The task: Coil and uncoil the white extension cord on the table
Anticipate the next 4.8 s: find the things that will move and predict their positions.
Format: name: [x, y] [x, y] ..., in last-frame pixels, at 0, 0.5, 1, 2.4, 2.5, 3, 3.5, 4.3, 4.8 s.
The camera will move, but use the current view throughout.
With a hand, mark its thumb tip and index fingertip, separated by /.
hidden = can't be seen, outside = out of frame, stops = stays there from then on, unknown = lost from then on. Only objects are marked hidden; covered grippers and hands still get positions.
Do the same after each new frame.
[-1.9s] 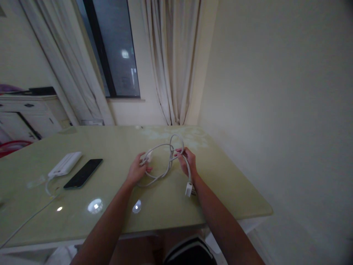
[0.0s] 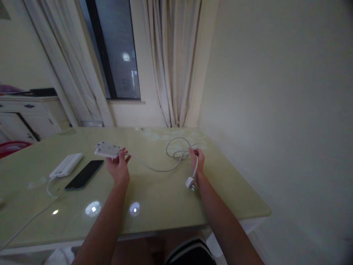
white extension cord: [178, 157] [171, 159] [171, 160] [167, 158] [166, 160] [167, 163] [165, 168] [166, 161] [178, 157]
left hand: [123, 151]/[115, 150] [151, 164]/[157, 159] [165, 172]/[168, 170] [159, 162]/[150, 155] [158, 162]/[153, 158] [153, 164]/[155, 167] [159, 167]/[158, 167] [120, 153]/[116, 152] [106, 157]/[94, 157]
right hand: [191, 148]/[192, 153] [178, 151]/[177, 155] [176, 151]/[172, 154] [168, 161]/[166, 161] [167, 161]/[166, 161] [171, 157]/[167, 165] [167, 163]/[166, 172] [179, 150]/[175, 161] [210, 147]/[202, 154]

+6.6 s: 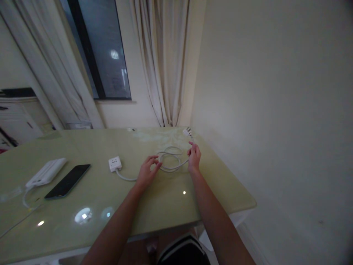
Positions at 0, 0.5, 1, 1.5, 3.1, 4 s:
white extension cord: [165, 158] [161, 156] [160, 152] [158, 161] [172, 154] [167, 142]
left hand: [159, 162]/[160, 164] [145, 157]/[143, 153] [147, 159]/[147, 154] [147, 160]/[149, 154] [99, 147]/[94, 143] [123, 170]/[123, 160]
right hand: [195, 143]/[190, 142] [199, 144]/[196, 145] [200, 142]/[218, 139] [231, 110]/[245, 93] [244, 61]/[233, 63] [172, 153]/[168, 158]

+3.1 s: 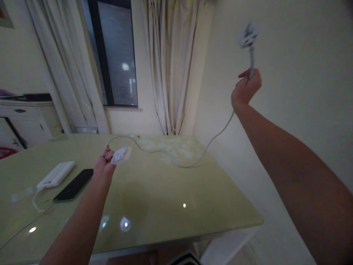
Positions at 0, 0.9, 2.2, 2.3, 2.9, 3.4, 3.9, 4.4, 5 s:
white extension cord: [178, 163] [172, 151] [175, 150] [175, 150] [176, 149] [176, 150] [175, 155] [176, 154] [175, 152]
left hand: [107, 152]/[104, 149] [127, 177]/[128, 166] [142, 183]/[147, 180] [146, 183]/[149, 182] [142, 173]/[143, 173] [146, 157]/[149, 160] [157, 166]/[159, 166] [142, 167]/[143, 168] [160, 170]/[161, 173]
right hand: [247, 82]/[237, 83] [176, 162]/[172, 167] [181, 161]/[178, 157] [181, 161]/[179, 156] [183, 159]/[183, 153] [177, 162]/[176, 157] [170, 166]/[166, 165] [168, 169]/[166, 173] [166, 173]/[167, 174]

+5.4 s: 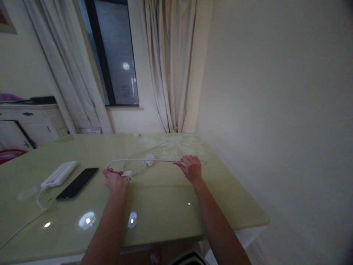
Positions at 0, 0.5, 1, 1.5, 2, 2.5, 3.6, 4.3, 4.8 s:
white extension cord: [163, 160] [164, 149] [159, 157] [160, 159] [152, 161] [154, 164] [150, 163] [147, 161] [144, 149]
left hand: [104, 171]/[111, 171] [144, 160]/[148, 162] [159, 169]/[162, 171] [163, 167]/[166, 173] [137, 155]/[135, 160] [143, 159]/[145, 169] [135, 151]/[134, 163] [121, 153]/[119, 168] [87, 141]/[95, 156]
right hand: [176, 160]/[183, 163] [165, 168]/[169, 173] [162, 179]/[167, 184] [174, 164]/[174, 161] [165, 168]/[166, 176] [171, 159]/[168, 172] [161, 169]/[159, 181] [162, 179]/[155, 179] [177, 155]/[175, 169]

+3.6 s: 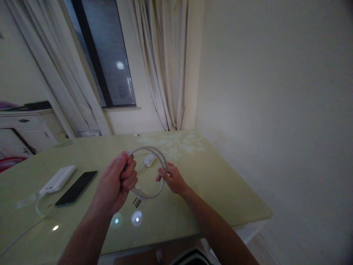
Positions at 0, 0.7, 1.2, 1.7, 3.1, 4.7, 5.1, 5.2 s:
white extension cord: [148, 163] [143, 162] [141, 149] [153, 152] [137, 158] [137, 175] [146, 164] [147, 163]
left hand: [129, 153]/[129, 165] [113, 156]/[113, 172] [79, 145]/[89, 160] [146, 150]/[142, 160] [128, 161]/[126, 165] [147, 161]/[151, 169] [148, 168]/[148, 172] [149, 172]/[148, 174]
right hand: [159, 169]/[158, 181] [160, 179]/[154, 179] [176, 153]/[175, 168] [160, 168]/[164, 180] [183, 156]/[187, 161] [154, 185]/[160, 186] [165, 165]/[166, 176] [164, 166]/[164, 173]

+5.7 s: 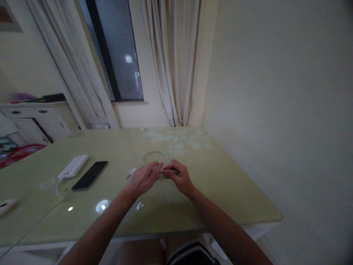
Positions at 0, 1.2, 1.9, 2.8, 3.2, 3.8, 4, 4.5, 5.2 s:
white extension cord: [157, 163] [156, 173] [156, 165] [125, 168] [117, 167] [146, 157] [146, 162] [146, 136] [152, 139]
left hand: [157, 172]/[163, 168] [149, 163]/[160, 156] [164, 171]/[167, 171] [81, 154]/[89, 170] [110, 155]/[104, 171] [143, 142]/[146, 153] [141, 136]/[147, 146] [141, 121]/[142, 127] [157, 126]/[158, 131]
right hand: [164, 171]/[164, 171] [163, 176]/[158, 178] [158, 182]/[154, 177] [181, 155]/[179, 155] [176, 154]/[184, 160] [148, 142]/[146, 137] [140, 146]/[139, 132] [150, 145]/[149, 131] [156, 147]/[156, 136]

